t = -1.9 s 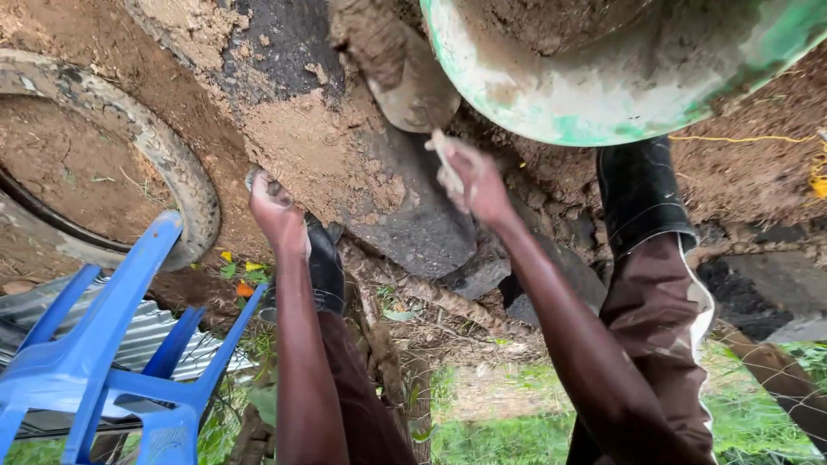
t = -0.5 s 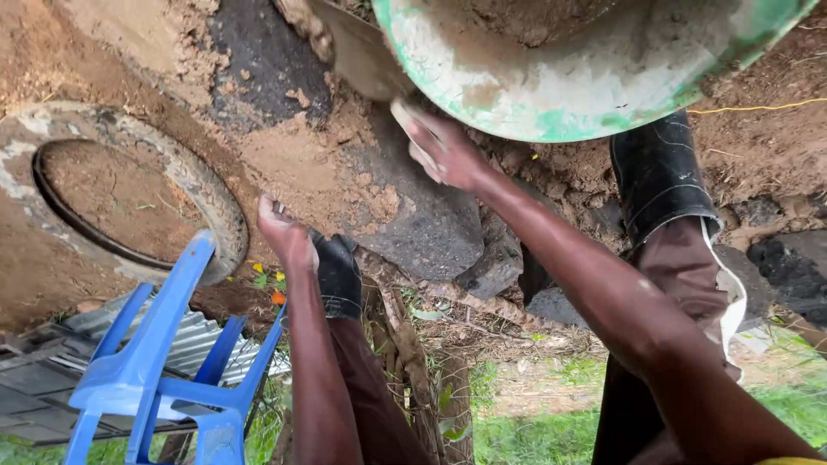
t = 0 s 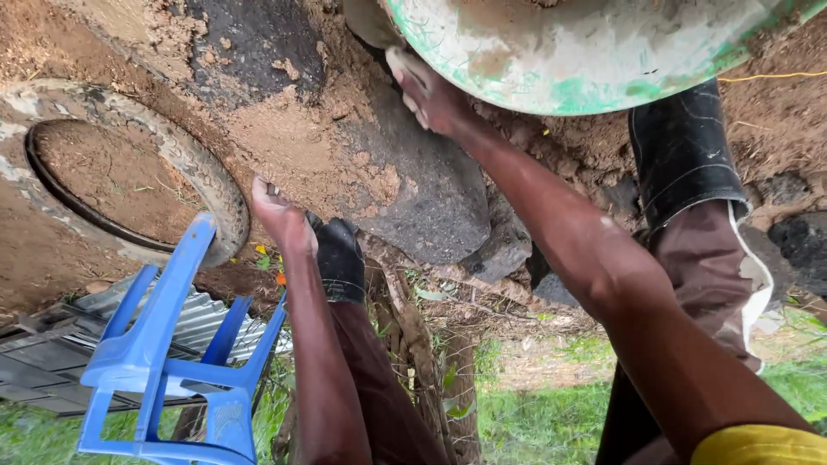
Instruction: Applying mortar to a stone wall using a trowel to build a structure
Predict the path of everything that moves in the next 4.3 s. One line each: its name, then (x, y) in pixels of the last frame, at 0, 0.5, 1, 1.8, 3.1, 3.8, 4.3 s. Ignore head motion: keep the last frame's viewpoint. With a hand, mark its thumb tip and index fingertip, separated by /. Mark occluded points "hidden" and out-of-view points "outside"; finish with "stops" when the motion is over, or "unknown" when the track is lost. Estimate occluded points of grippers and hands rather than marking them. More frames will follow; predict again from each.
steel masonry trowel: (371, 26) (405, 102) (698, 56) (464, 112) (438, 93) (379, 139) (460, 100)
left hand: (303, 200)/(271, 170) (295, 221)/(265, 183) (300, 219)/(278, 184) (291, 194)/(274, 167) (303, 189)/(282, 178) (299, 206)/(275, 181) (298, 201)/(273, 177)
right hand: (408, 83)/(400, 74) (469, 176)/(451, 153) (631, 278)/(604, 209) (510, 177)/(519, 150) (467, 124)/(460, 117) (418, 267)/(431, 270) (489, 155)/(480, 130)

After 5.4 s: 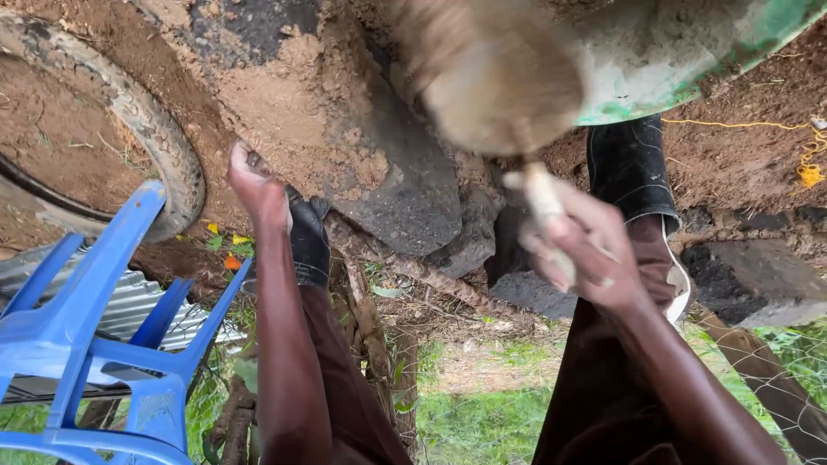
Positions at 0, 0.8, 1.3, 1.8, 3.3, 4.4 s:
steel masonry trowel: (501, 84) outside outside hidden (410, 103) (370, 30)
green plastic mortar bucket: (659, 45) (659, 45) outside outside stops
left hand: (276, 183)/(251, 155) (288, 163)/(265, 142) (288, 190)/(255, 143) (276, 184)/(251, 144) (280, 188)/(260, 158) (277, 194)/(237, 142)
right hand: (554, 225)/(516, 179) (708, 132)/(701, 156) outside unknown

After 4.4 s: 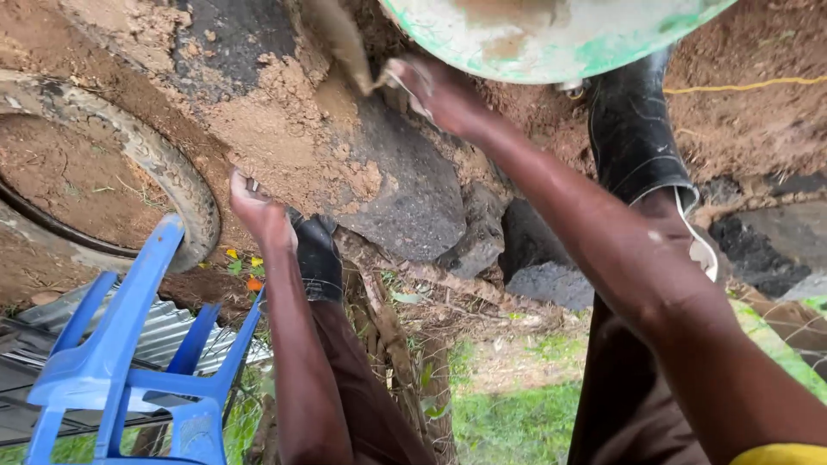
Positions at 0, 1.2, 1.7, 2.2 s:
steel masonry trowel: (346, 45) (297, 122) (300, 156) (398, 194)
muddy wooden hand float: hidden (273, 176) (273, 176) (202, 158)
left hand: (279, 216)/(235, 170) (287, 178)/(270, 163) (291, 173)/(272, 161) (235, 183)/(206, 171)
right hand: (403, 75)/(384, 65) (378, 188)/(391, 155) (374, 217)/(379, 197) (445, 258)/(458, 240)

